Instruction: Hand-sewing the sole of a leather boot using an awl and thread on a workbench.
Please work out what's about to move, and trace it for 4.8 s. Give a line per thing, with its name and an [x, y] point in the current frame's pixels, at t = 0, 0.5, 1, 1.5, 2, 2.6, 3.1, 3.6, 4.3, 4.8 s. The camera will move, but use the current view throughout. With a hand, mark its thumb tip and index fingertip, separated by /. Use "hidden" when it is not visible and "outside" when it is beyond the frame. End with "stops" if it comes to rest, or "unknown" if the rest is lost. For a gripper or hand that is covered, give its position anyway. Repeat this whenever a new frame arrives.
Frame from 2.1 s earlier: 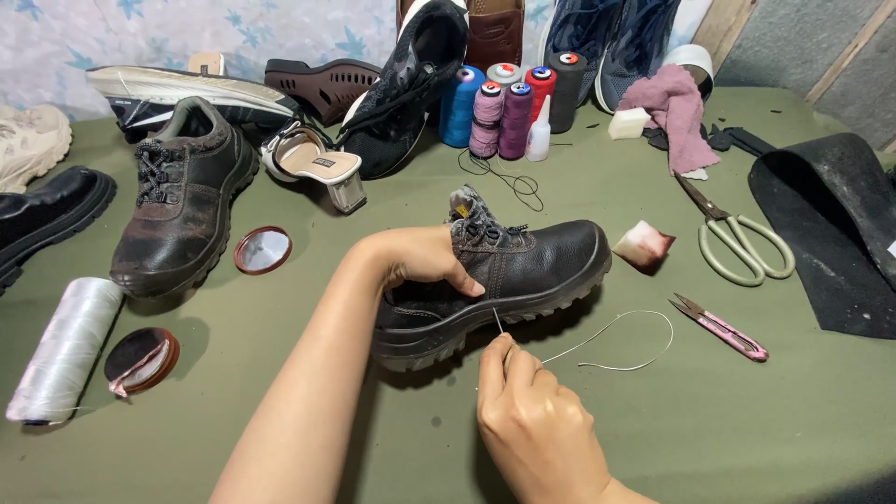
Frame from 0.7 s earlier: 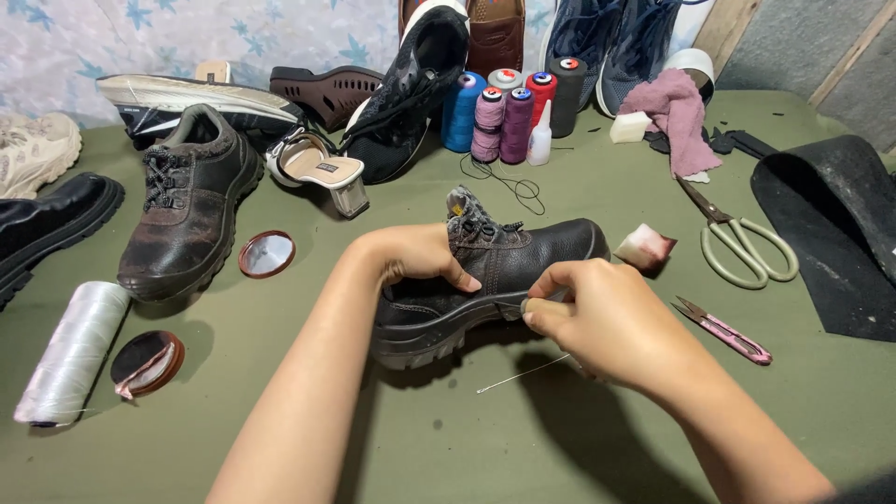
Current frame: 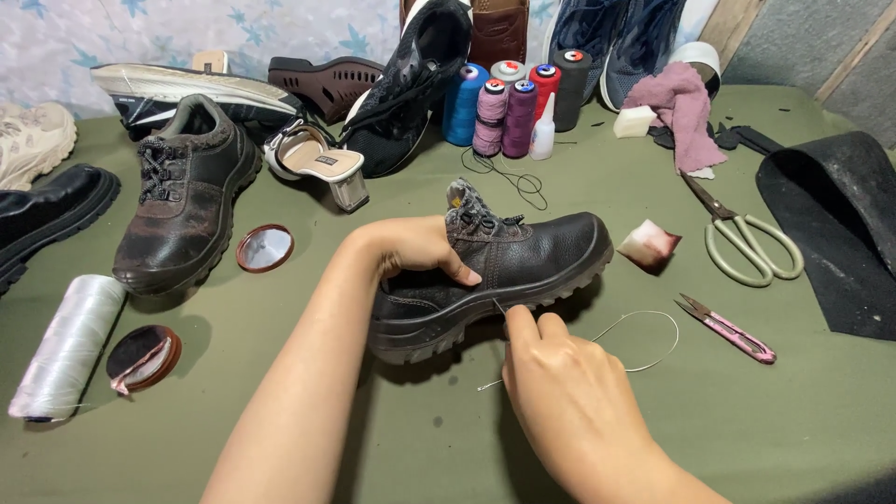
wooden-handled awl: [511, 321] [508, 322] [508, 326] [508, 331] [511, 294] [508, 293] [500, 314] [492, 338] [501, 319] hidden
right hand: [530, 363]/[532, 352] [565, 377]/[534, 356] [536, 342]/[508, 344] [530, 360]/[524, 335] [526, 290]/[559, 307] [524, 291]/[543, 300] [503, 306]/[525, 297] [498, 342]/[494, 349] [501, 359]/[511, 369] [511, 328]/[493, 337]

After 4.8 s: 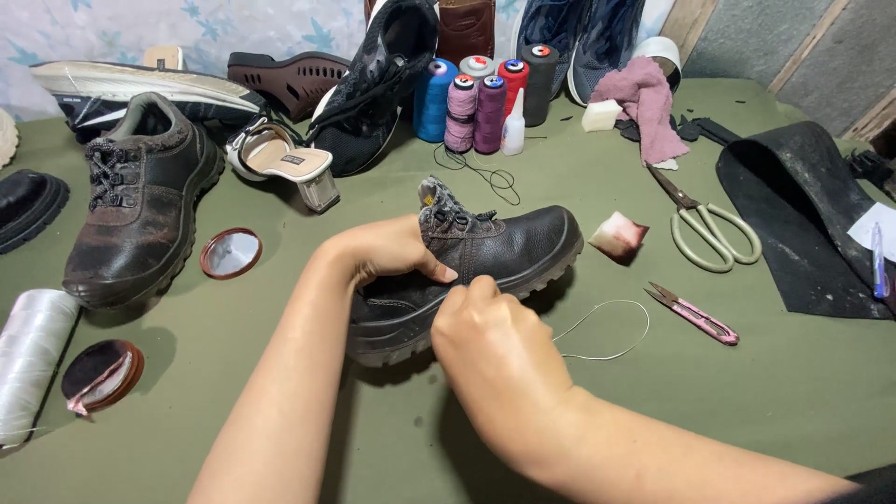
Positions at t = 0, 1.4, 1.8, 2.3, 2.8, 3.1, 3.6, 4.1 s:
wooden-handled awl: hidden [477, 313] [485, 308] [492, 302] [514, 324] [513, 330] [500, 329] [503, 315]
right hand: [489, 321]/[471, 331] [492, 320]/[491, 334] [499, 321]/[490, 325] [488, 306]/[521, 308] [501, 335]/[523, 334] [515, 355]/[529, 342] [505, 349]/[516, 349] [503, 317]/[535, 330]

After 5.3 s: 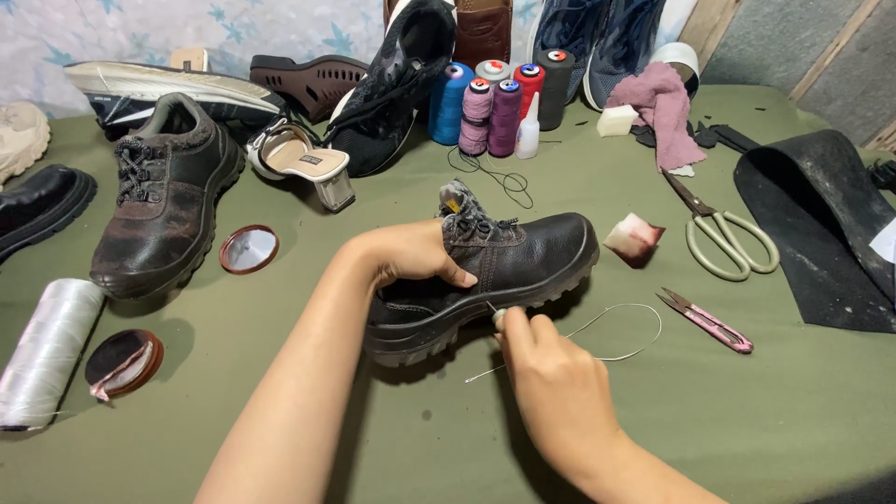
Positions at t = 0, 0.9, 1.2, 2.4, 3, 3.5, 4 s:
black leather work boot: [486, 281] [492, 287] [493, 288] [490, 281] [492, 285] [502, 310] [499, 310]
wooden-handled awl: [501, 322] [499, 323] [509, 322] [502, 325] [539, 429] stops
length of white thread: [617, 307] [617, 307] [617, 307] [617, 307] [568, 361] [603, 387] [532, 337]
left hand: [471, 284]/[484, 269] [475, 294]/[478, 280] [477, 294]/[482, 278] [475, 284]/[442, 256] [476, 289]/[453, 266] [498, 342]/[483, 317] [519, 310]/[530, 281]
right hand: [508, 336]/[516, 336] [511, 340]/[513, 329] [504, 317]/[514, 347] [502, 311]/[504, 300] [581, 361]/[595, 354] [604, 347]/[631, 370] [541, 323]/[566, 345]

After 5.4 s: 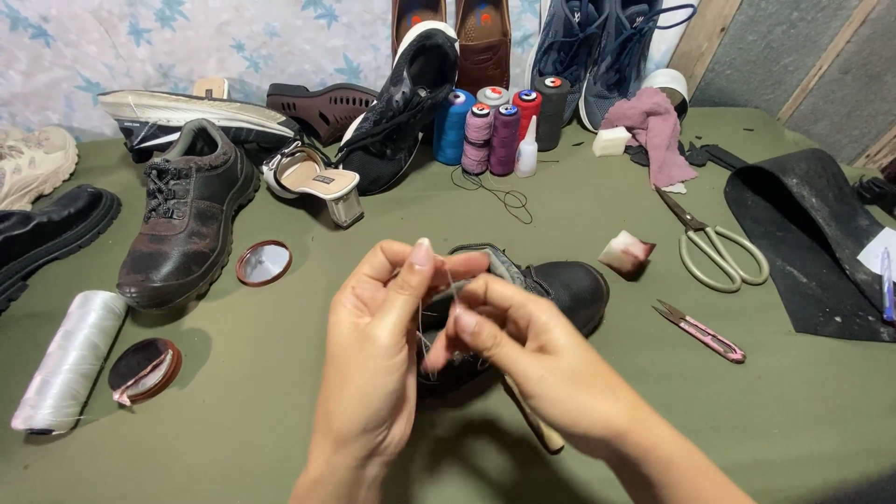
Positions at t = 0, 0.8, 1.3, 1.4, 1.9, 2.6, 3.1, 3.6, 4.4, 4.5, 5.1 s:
black leather work boot: [501, 311] [500, 319] [500, 316] [501, 314] [499, 292] [498, 287] [500, 286] [500, 284] [498, 287] stops
wooden-handled awl: [538, 420] [521, 389] [519, 377] [518, 375] [522, 348] [522, 340] stops
left hand: [426, 249]/[430, 280] [472, 311]/[471, 333] [448, 312]/[456, 322] [448, 308]/[456, 319] [456, 279]/[464, 285] [451, 267]/[465, 277] [456, 271]/[464, 276] [459, 265]/[465, 269] [452, 262]/[463, 273] [453, 263]/[466, 273] [460, 266]/[471, 276]
right hand: [455, 318]/[432, 317] [507, 408]/[522, 395] [511, 383]/[521, 382] [509, 380]/[520, 377] [513, 352]/[522, 349] [511, 344]/[523, 341] stops

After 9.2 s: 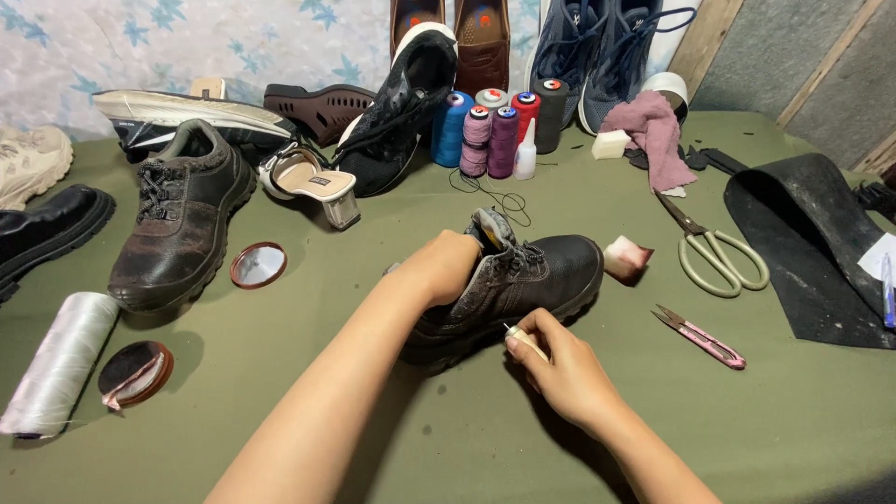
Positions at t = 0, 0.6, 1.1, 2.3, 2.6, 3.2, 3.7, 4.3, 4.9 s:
black leather work boot: [496, 294] [496, 288] [496, 289] [499, 304] [498, 303] [496, 307] [476, 291] [454, 316] [468, 288]
wooden-handled awl: [528, 344] [530, 337] [527, 335] [523, 368] [527, 373] [536, 386] [531, 405] [516, 374] [502, 346]
left hand: [464, 272]/[467, 279] [452, 263]/[460, 274] [471, 267]/[466, 281] [436, 324]/[450, 335] [440, 330]/[455, 348] [474, 342]/[485, 369] [471, 319]/[471, 339] [455, 348]/[459, 358] [445, 314]/[453, 345]
right hand: [512, 341]/[520, 349] [514, 332]/[522, 342] [513, 329]/[522, 343] [523, 329]/[518, 365] [501, 326]/[516, 351] [550, 321]/[528, 349] [533, 365]/[532, 370] [518, 373]/[531, 389] [493, 340]/[498, 335]

